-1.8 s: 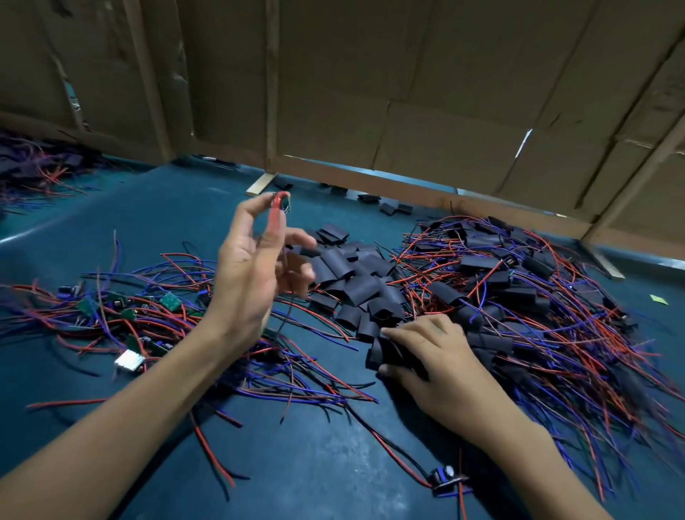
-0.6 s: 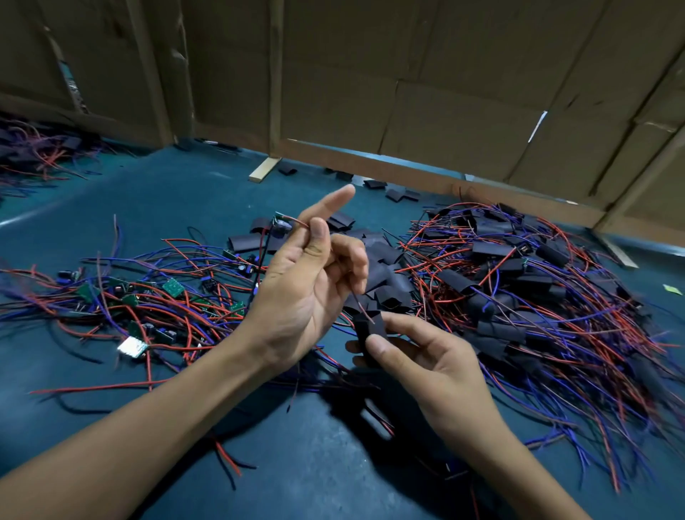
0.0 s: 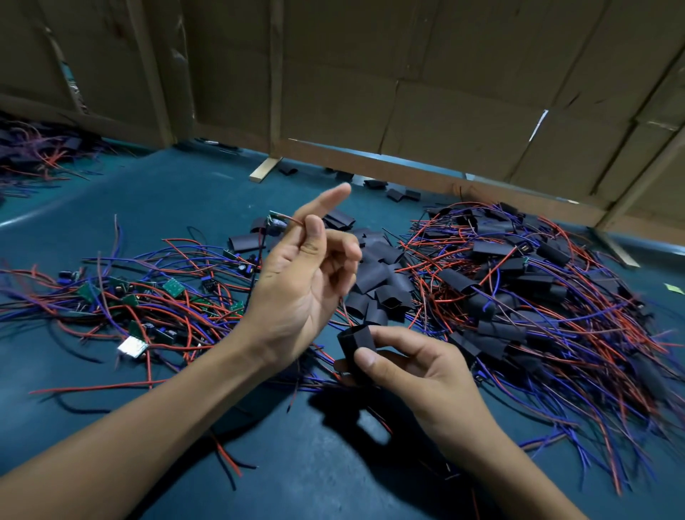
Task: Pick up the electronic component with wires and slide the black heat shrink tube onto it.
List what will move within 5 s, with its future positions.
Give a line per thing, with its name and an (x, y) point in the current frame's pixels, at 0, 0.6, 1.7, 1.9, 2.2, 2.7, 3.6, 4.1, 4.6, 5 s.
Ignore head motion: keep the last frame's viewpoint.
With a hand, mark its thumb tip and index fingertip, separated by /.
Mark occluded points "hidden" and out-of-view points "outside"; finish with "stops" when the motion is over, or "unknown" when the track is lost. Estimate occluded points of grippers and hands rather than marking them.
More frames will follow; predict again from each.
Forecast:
small circuit board with wires: (275, 224) (350, 261) (386, 295) (394, 300) (496, 256) hidden hidden hidden hidden hidden
black heat shrink tube: (358, 348) (370, 340) (399, 311) (404, 317) (506, 266) (549, 284) (561, 287) stops
small circuit board with wires: hidden hidden hidden hidden hidden hidden (346, 347) (400, 354) (390, 342) (432, 316)
black heat shrink tube: hidden hidden hidden hidden hidden hidden (324, 297) (331, 278) (328, 280) (341, 289)
left hand: (324, 222)/(355, 193) (379, 274)/(418, 272) (392, 296)/(389, 285) (391, 292)/(395, 300) (370, 286)/(382, 264) (334, 303)/(344, 280) (334, 306)/(346, 293) (331, 288)/(342, 260) (328, 292)/(343, 262) (338, 303)/(354, 270)
right hand: (363, 361)/(352, 339) (373, 347)/(366, 336) (406, 331)/(409, 306) (411, 328)/(411, 304) (510, 282)/(524, 259) (530, 291)/(550, 253) (450, 334)/(455, 348) (495, 311)/(487, 278) (386, 338)/(385, 336) (429, 313)/(424, 314)

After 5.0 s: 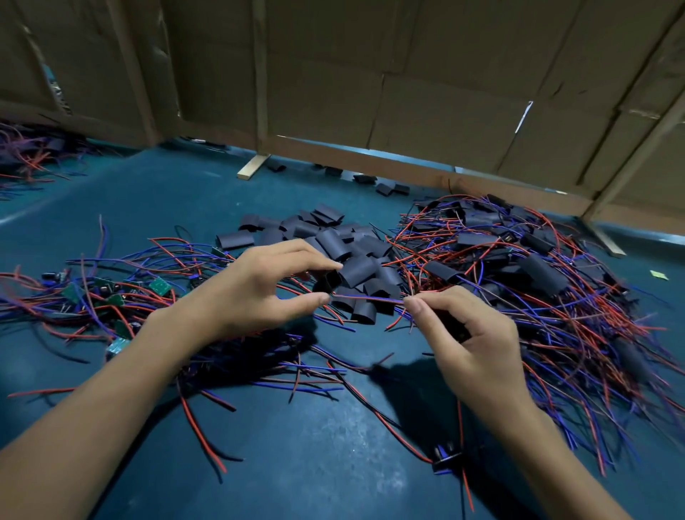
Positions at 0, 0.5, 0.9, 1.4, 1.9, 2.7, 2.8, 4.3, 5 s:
small circuit board with wires: (415, 306) (414, 304) (414, 308) (410, 311) (415, 317) (382, 308) (379, 310) (394, 313) hidden
black heat shrink tube: (326, 282) (328, 286) (334, 294) (336, 301) (314, 279) (351, 304) (356, 309) (378, 314) (451, 296)
left hand: (324, 296)/(340, 263) (329, 304)/(341, 271) (329, 308)/(352, 278) (336, 311)/(351, 290) (324, 281)/(329, 271) (350, 309)/(362, 282) (356, 312)/(368, 286) (380, 321)/(397, 276) (349, 312)/(366, 287)
right hand: (413, 303)/(409, 305) (419, 304)/(417, 297) (417, 306)/(414, 305) (414, 306)/(414, 298) (413, 329)/(415, 309) (397, 321)/(392, 295) (395, 322)/(391, 297) (387, 322)/(394, 305) (447, 293)/(443, 275)

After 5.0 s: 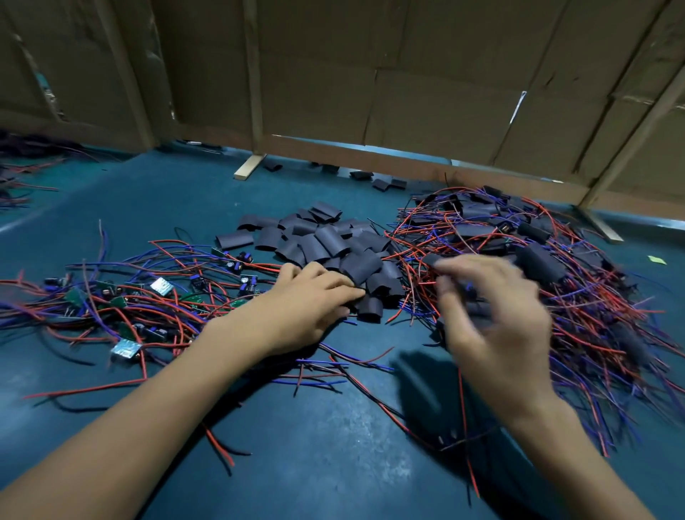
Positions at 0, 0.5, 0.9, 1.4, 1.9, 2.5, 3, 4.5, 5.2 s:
black heat shrink tube: (446, 287) (499, 273) stops
small circuit board with wires: hidden hidden (373, 338) (369, 336) (384, 343) (440, 292) (423, 302) (411, 300) (385, 305)
black heat shrink tube: hidden (314, 278) (296, 292) (307, 301) (307, 303) (316, 301) (317, 300) (325, 269) (363, 303)
left hand: (350, 307)/(366, 281) (329, 291)/(323, 263) (318, 300)/(310, 294) (322, 313)/(330, 290) (325, 319)/(337, 289) (327, 314)/(336, 283) (330, 312)/(336, 285) (329, 279)/(337, 234) (363, 307)/(370, 274)
right hand: (445, 283)/(441, 266) (394, 349)/(399, 349) (464, 353)/(470, 354) (365, 338)/(373, 335) (380, 341)/(386, 351) (445, 287)/(450, 305) (424, 298)/(430, 312) (404, 323)/(412, 303) (400, 314)/(400, 308)

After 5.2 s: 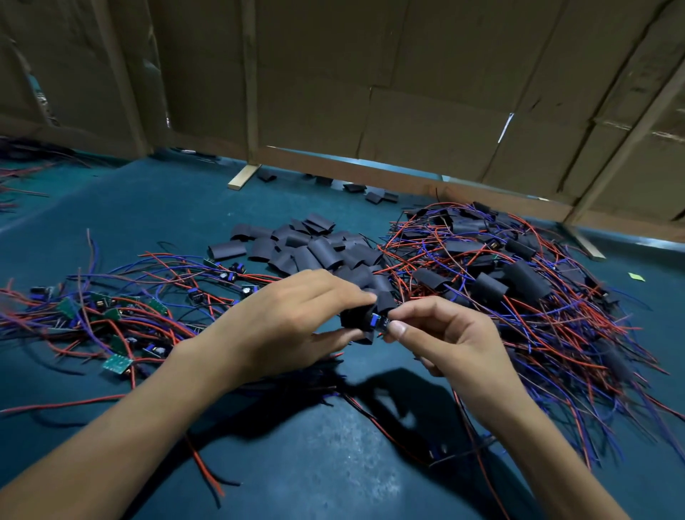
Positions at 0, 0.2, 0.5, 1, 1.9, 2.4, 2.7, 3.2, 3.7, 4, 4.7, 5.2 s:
small circuit board with wires: (378, 319) (383, 322) (383, 328) (390, 331) hidden hidden hidden hidden hidden hidden hidden hidden
black heat shrink tube: (356, 317) (357, 322) (356, 324) (369, 339) (491, 271) stops
small circuit board with wires: hidden hidden hidden hidden (276, 304) (285, 279) (286, 256) (267, 207) (302, 271) (316, 281) (347, 299) (340, 297)
black heat shrink tube: hidden hidden hidden hidden (368, 350) (393, 351) (395, 355) (405, 358) (397, 354) (392, 351) (417, 304) (395, 331)
left hand: (357, 321)/(364, 289) (359, 326)/(364, 297) (356, 331)/(364, 302) (371, 345)/(380, 314) (281, 314)/(287, 287) (291, 294)/(299, 270) (296, 262)/(302, 237) (260, 194)/(280, 185) (315, 242)/(342, 243) (316, 254)/(334, 229) (354, 298)/(365, 291) (365, 323)/(367, 315)
right hand: (392, 329)/(392, 323) (395, 331)/(397, 326) (396, 335)/(398, 329) (381, 337)/(387, 326) (365, 355)/(353, 331) (394, 360)/(375, 333) (403, 355)/(386, 344) (433, 378)/(384, 351) (378, 366)/(382, 340) (381, 357)/(391, 341) (406, 318)/(415, 285) (385, 342)/(387, 310)

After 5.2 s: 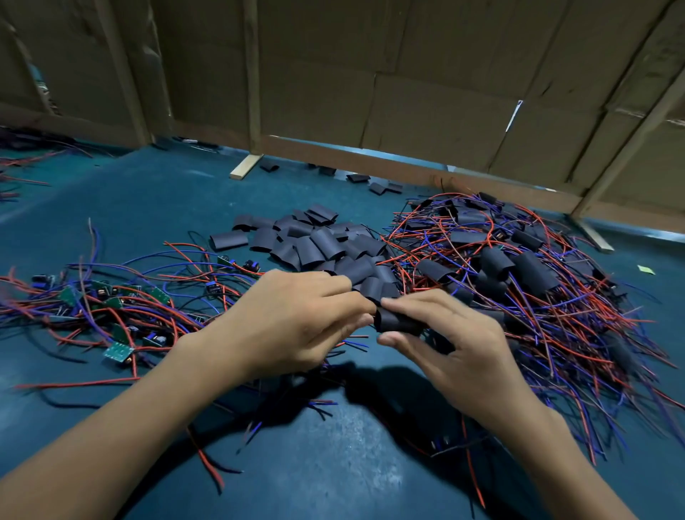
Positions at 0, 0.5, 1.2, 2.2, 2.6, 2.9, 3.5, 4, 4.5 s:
small circuit board with wires: (342, 286) (335, 284) (384, 302) hidden hidden hidden hidden hidden hidden
black heat shrink tube: (397, 321) (457, 302) (410, 314) (498, 262) (490, 263) stops
small circuit board with wires: (283, 301) (283, 301) (283, 301) (283, 301) (294, 302) (358, 253) (406, 317) (450, 297) (473, 274)
black heat shrink tube: hidden hidden hidden hidden hidden hidden hidden (386, 291) (359, 274)
left hand: (367, 313)/(369, 304) (339, 290)/(337, 277) (377, 307)/(377, 285) (282, 280)/(287, 274) (301, 299)/(306, 289) (347, 260)/(354, 235) (400, 328)/(392, 323) (356, 294)/(394, 279) (361, 288)/(368, 264)
right hand: (387, 332)/(390, 300) (432, 301)/(433, 289) (394, 331)/(396, 295) (522, 278)/(521, 242) (469, 284)/(478, 242) (435, 296)/(428, 280) (414, 298)/(390, 285) (446, 278)/(424, 304) (471, 274)/(472, 268)

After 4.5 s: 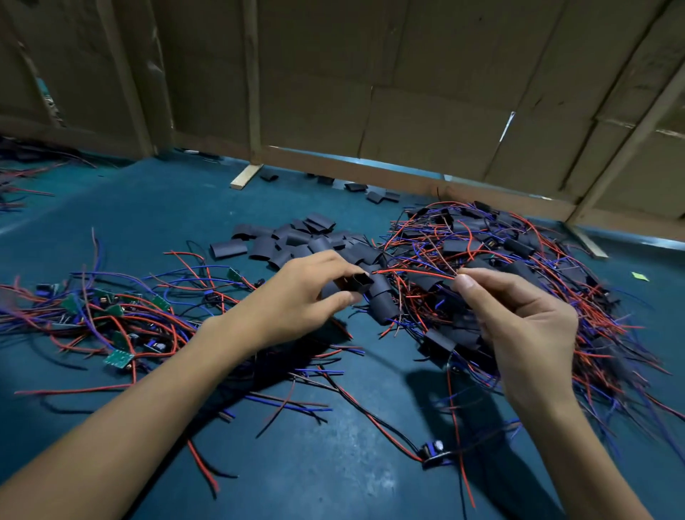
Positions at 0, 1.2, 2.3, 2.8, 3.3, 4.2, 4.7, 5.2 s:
small circuit board with wires: (462, 282) (420, 309) (398, 298) (394, 303) (398, 302) hidden hidden hidden
black heat shrink tube: (354, 282) (345, 310) (371, 303) (375, 302) (383, 299) (512, 274) (500, 265) (500, 265)
black heat shrink tube: hidden hidden hidden hidden hidden (339, 279) (339, 282) (302, 246)
left hand: (356, 295)/(363, 272) (370, 306)/(373, 301) (367, 308)/(377, 281) (372, 301)/(385, 263) (379, 295)/(390, 252) (332, 290)/(342, 253) (349, 301)/(329, 287) (296, 258)/(298, 233)
right hand: (462, 282)/(462, 276) (415, 311)/(418, 304) (420, 311)/(415, 305) (415, 311)/(412, 303) (421, 305)/(415, 304) (527, 260)/(535, 255) (430, 301)/(424, 288) (383, 351)/(378, 352)

